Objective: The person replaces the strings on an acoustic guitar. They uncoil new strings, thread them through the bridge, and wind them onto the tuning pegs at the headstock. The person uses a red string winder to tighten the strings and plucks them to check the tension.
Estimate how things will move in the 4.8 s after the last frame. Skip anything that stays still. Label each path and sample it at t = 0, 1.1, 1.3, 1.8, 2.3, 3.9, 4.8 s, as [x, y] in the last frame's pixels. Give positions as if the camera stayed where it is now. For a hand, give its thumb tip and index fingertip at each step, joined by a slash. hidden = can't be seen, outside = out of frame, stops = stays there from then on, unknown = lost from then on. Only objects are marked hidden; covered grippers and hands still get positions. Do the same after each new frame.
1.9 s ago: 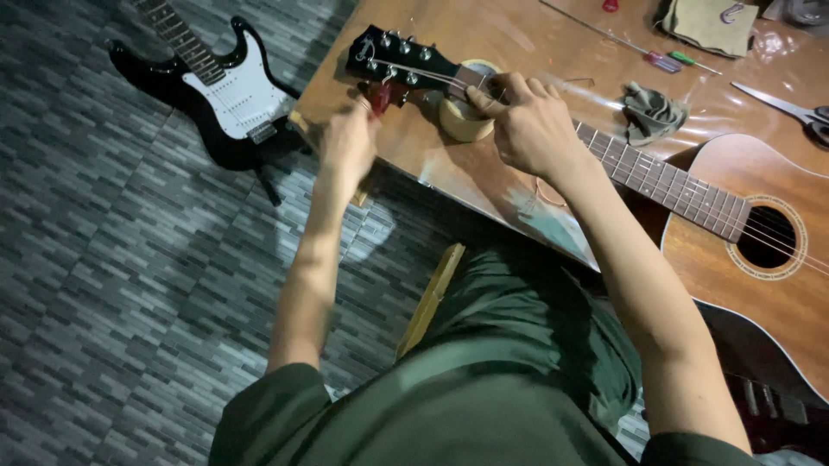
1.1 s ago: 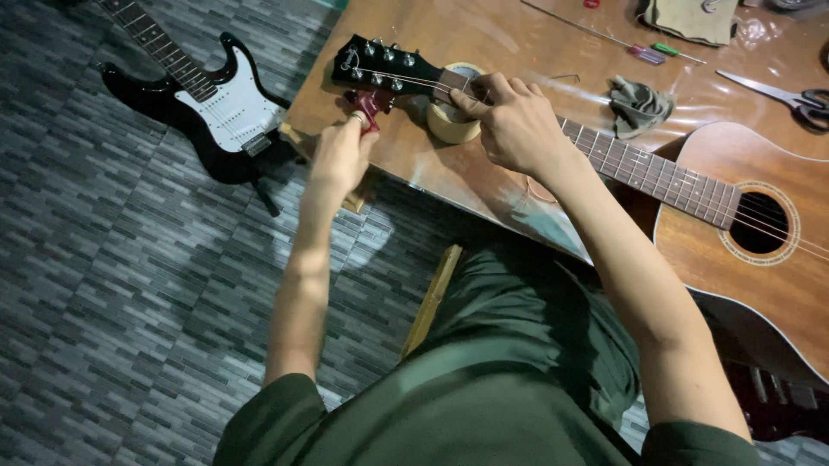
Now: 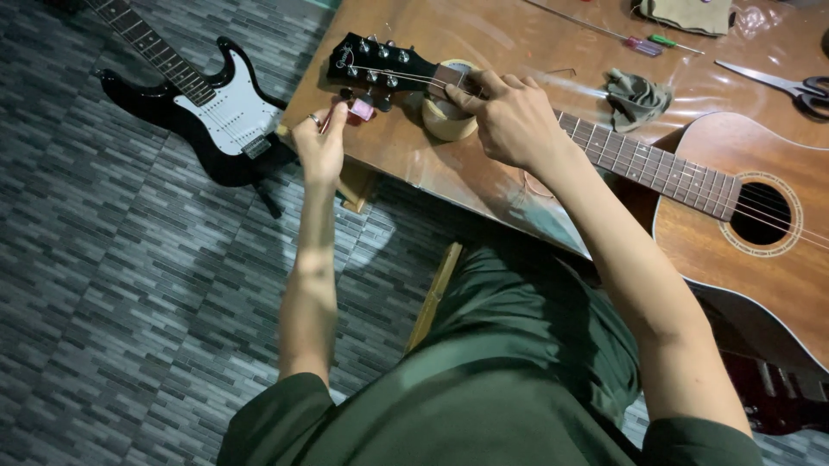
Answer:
red string winder: [359, 111] [359, 103] [360, 106] [318, 158] [386, 172] [321, 146] [359, 114]
left hand: [342, 106]/[349, 113] [341, 97]/[344, 115] [361, 122]/[356, 142] [335, 168]/[336, 197] [365, 166]/[369, 159] [330, 137]/[325, 139] [344, 110]/[355, 132]
right hand: [480, 117]/[450, 88] [478, 117]/[448, 88] [485, 117]/[450, 87] [663, 222]/[685, 187] [759, 257]/[822, 234] [765, 207]/[772, 198] [722, 174]/[745, 154]

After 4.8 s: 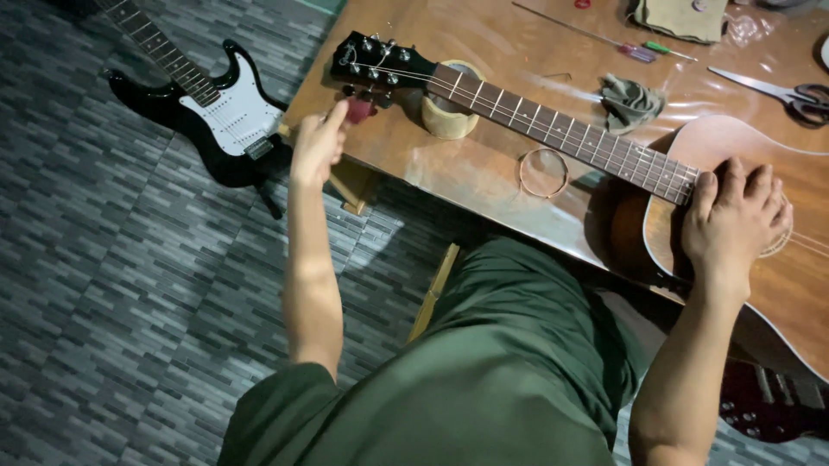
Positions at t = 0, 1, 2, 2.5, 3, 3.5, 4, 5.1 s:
red string winder: [356, 111] [548, 194] [560, 168] stops
bronze guitar string: [544, 172] [530, 176] [573, 226] [565, 216] [544, 221] [576, 242] [567, 235] [525, 254]
left hand: [342, 107]/[353, 129] [526, 156]/[511, 158] [553, 206]/[560, 192] [558, 232]/[567, 215] [525, 202]/[530, 194] [555, 240]/[568, 247] [561, 235]/[579, 212] [529, 216]/[525, 236]
right hand: [712, 175]/[735, 156] [548, 204]/[563, 188] [614, 239]/[601, 220] [601, 202]/[592, 190] [590, 219]/[575, 206] [611, 227]/[601, 213] [579, 233]/[569, 222] [561, 248]/[551, 256]

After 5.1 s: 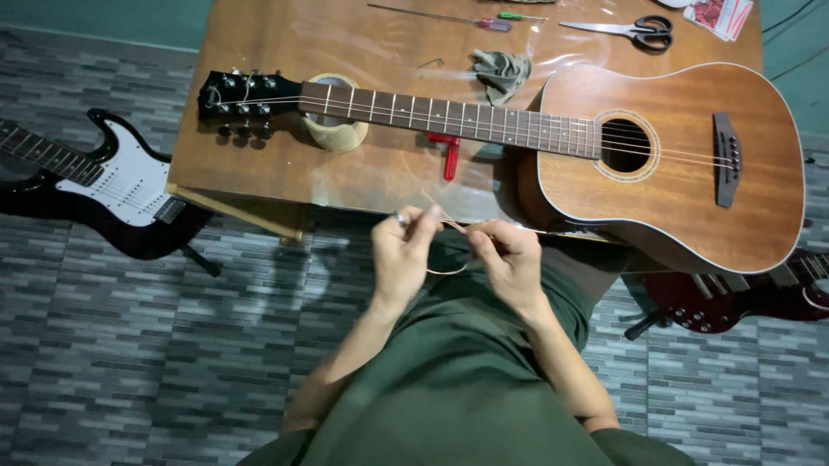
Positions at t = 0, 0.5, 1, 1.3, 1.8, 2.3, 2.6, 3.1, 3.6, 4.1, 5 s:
bronze guitar string: [446, 245] [450, 246] [468, 235] [462, 247] [458, 247] [444, 231] [398, 229] [460, 232] [468, 254] [465, 240] [460, 248]
left hand: [434, 209]/[438, 229] [427, 217]/[437, 237] [448, 230]/[455, 216] [475, 257]/[460, 259] [459, 247]/[467, 236] [401, 204]/[418, 214] [345, 193]/[357, 200] [441, 212]/[446, 230] [451, 217]/[462, 232] [434, 219]/[440, 245] [446, 236]/[458, 229]
right hand: [472, 230]/[466, 240] [485, 240]/[480, 234] [496, 215]/[487, 218] [479, 240]/[476, 232] [485, 235]/[484, 249] [521, 240]/[514, 252] [549, 251]/[532, 258] [708, 296]/[677, 300] [475, 285]/[469, 279] [486, 240]/[491, 231] [500, 247]/[496, 243]

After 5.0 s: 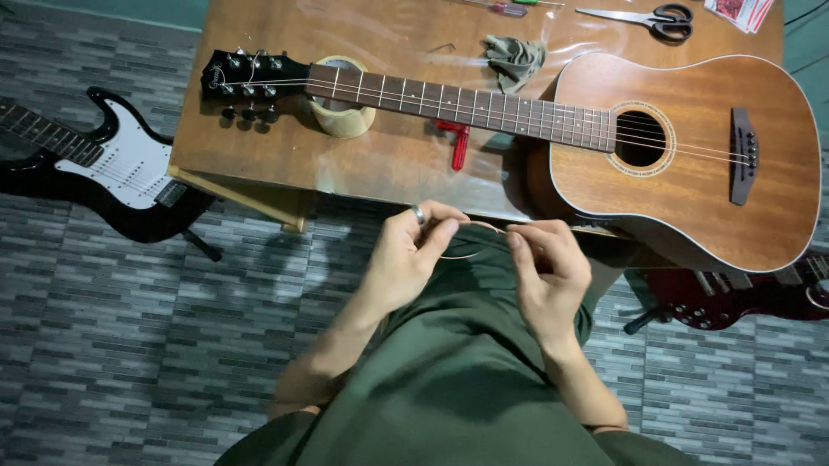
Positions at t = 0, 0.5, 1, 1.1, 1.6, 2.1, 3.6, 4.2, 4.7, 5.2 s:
bronze guitar string: [469, 237] [487, 232] [480, 251] [476, 266] [457, 269] [528, 281] [494, 185] [500, 148] [496, 158] [488, 159]
small black bridge pin: hidden hidden hidden hidden hidden hidden hidden hidden [815, 154] [769, 186]
left hand: [455, 224]/[467, 218] [470, 240]/[486, 243] [474, 256]/[473, 261] [459, 268]/[453, 274] [198, 328]/[213, 329] [232, 295]/[238, 309] [291, 186]/[298, 194] [310, 200]/[322, 210] [290, 166]/[296, 170] [283, 151]/[288, 156]
right hand: [510, 237]/[506, 232] [480, 242]/[480, 205] [502, 257]/[489, 252] [511, 273]/[495, 269] [749, 227]/[742, 216] [813, 184]/[807, 164] unknown

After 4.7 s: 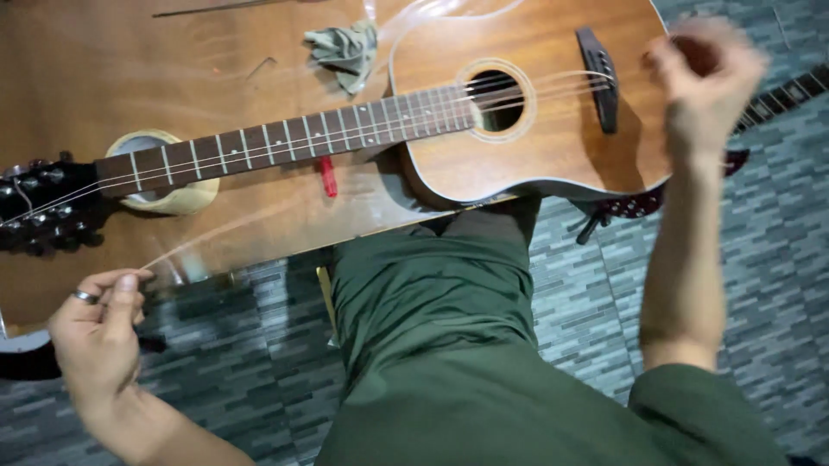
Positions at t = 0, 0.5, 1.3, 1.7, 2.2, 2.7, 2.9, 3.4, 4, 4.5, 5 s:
bronze guitar string: [363, 162] [357, 163] [338, 148] [326, 158] [324, 171] [324, 182] [322, 186] [307, 179] [307, 181] [295, 177] [288, 178]
small black bridge pin: [650, 57] [624, 98] hidden hidden hidden hidden hidden hidden hidden hidden hidden
left hand: [128, 276]/[140, 275] [111, 264]/[122, 264] [59, 191]/[70, 204] [27, 216]/[44, 216] [35, 224]/[44, 213] [45, 220]/[38, 212] [46, 217]/[44, 210] [32, 227]/[23, 221] [34, 219]/[24, 216] [31, 211]/[26, 206] [27, 212]/[20, 224]
right hand: [656, 38]/[662, 47] [629, 94]/[632, 88] [611, 113]/[602, 104] [270, 163]/[156, 124] [54, 221]/[49, 220] [74, 219]/[86, 223] [73, 217]/[79, 225] [66, 213]/[74, 216] [73, 210]/[52, 212] [52, 212]/[50, 216] [77, 215]/[70, 220]

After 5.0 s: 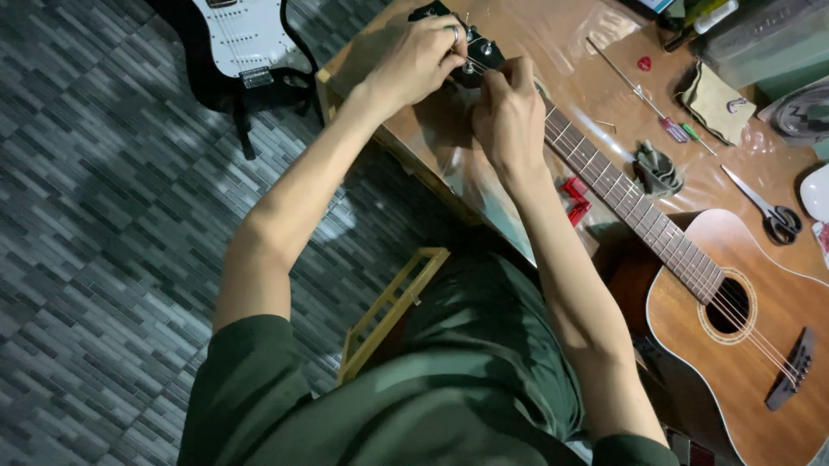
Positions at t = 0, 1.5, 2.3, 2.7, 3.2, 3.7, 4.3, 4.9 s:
bronze guitar string: [627, 217] [622, 211] [622, 207] [587, 189] [576, 199] [621, 214] [636, 223] [632, 218]
left hand: [465, 57]/[456, 58] [465, 58]/[461, 57] [464, 56]/[453, 62] [450, 57]/[446, 55] [443, 50]/[438, 49] [459, 61]/[454, 60] [461, 58]/[453, 63] [466, 58]/[462, 57]
right hand: [495, 92]/[491, 90] [497, 84]/[495, 81] [528, 103]/[526, 98] [678, 220]/[680, 215] [782, 369]/[787, 386] [745, 309]/[737, 303] [545, 108]/[539, 115] [500, 100]/[500, 91]

